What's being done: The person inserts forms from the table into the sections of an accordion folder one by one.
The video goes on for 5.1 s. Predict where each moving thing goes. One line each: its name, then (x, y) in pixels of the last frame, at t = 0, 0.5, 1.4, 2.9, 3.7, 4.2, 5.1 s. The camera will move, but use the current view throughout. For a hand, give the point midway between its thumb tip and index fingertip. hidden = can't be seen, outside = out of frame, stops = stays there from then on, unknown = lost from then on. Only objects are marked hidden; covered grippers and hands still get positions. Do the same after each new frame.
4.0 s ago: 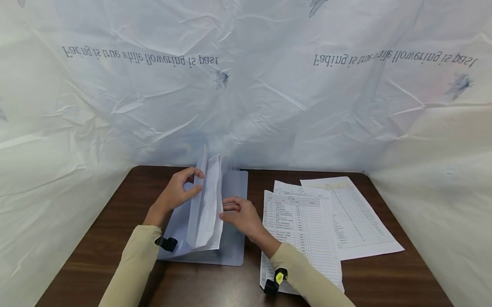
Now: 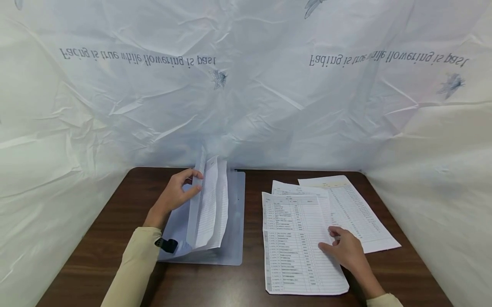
white printed form: (301, 241) (302, 241) (302, 242) (303, 240) (304, 227) (299, 210) (281, 199)
right hand: (329, 240) (329, 240) (329, 239) (334, 237) (335, 225) (330, 215) (312, 204)

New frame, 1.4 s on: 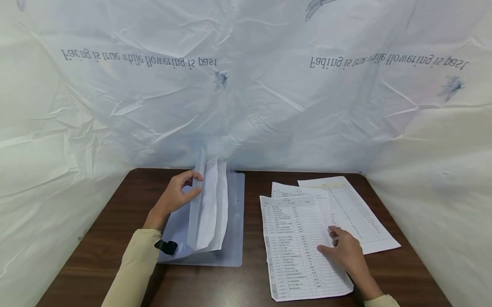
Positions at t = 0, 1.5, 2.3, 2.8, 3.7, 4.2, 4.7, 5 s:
white printed form: (302, 244) (303, 242) (304, 229) (299, 211) (281, 200) (270, 199) (261, 201) (255, 201)
right hand: (329, 241) (334, 238) (335, 226) (330, 216) (312, 205) (300, 204) (291, 204) (285, 203)

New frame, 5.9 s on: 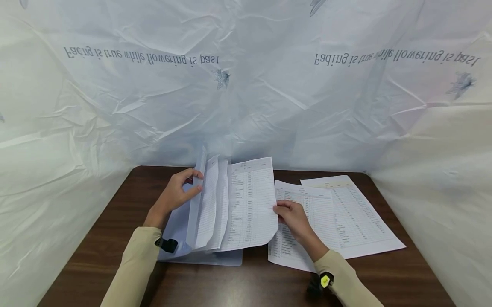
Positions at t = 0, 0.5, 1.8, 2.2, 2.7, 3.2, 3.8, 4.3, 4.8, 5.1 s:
white printed form: (244, 205) (235, 207) (232, 210) stops
right hand: (275, 207) (263, 206) (238, 207) (234, 208) (232, 210) (253, 204) (294, 206) (325, 217) (339, 229) (339, 233)

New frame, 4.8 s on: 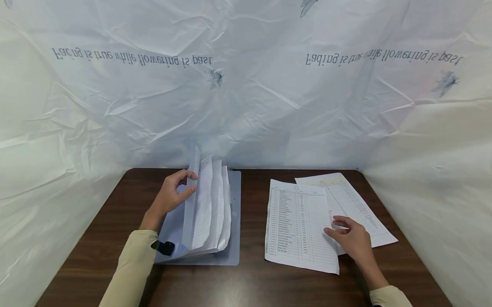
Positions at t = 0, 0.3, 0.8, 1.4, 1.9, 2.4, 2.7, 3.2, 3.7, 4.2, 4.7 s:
white printed form: (301, 223) (301, 223) (300, 224) (300, 224) (302, 225) (302, 222) (302, 217) (298, 208) (289, 206) (284, 205) (278, 204)
right hand: (333, 226) (333, 229) (333, 232) (333, 234) (333, 232) (335, 229) (334, 226) (331, 219) (322, 216) (316, 214) (309, 213)

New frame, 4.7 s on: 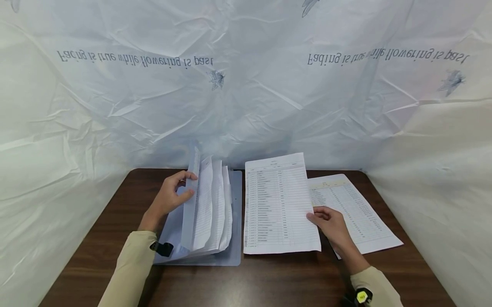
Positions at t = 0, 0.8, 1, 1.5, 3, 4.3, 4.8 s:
white printed form: (279, 205) (269, 207) (267, 206) (268, 204) (261, 204) (254, 204) (251, 203)
right hand: (311, 214) (301, 214) (299, 214) (299, 211) (293, 210) (285, 208) (282, 208)

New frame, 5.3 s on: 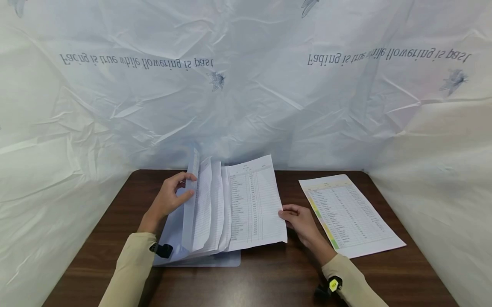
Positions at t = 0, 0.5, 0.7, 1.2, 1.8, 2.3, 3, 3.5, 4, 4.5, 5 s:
white printed form: (250, 206) (247, 209) (244, 210) (244, 209) (240, 210) (240, 210) (238, 209) (235, 211) stops
right hand: (281, 212) (279, 215) (276, 214) (275, 213) (266, 216) (256, 217) (246, 218) (240, 220) (237, 219) (234, 222) (254, 210)

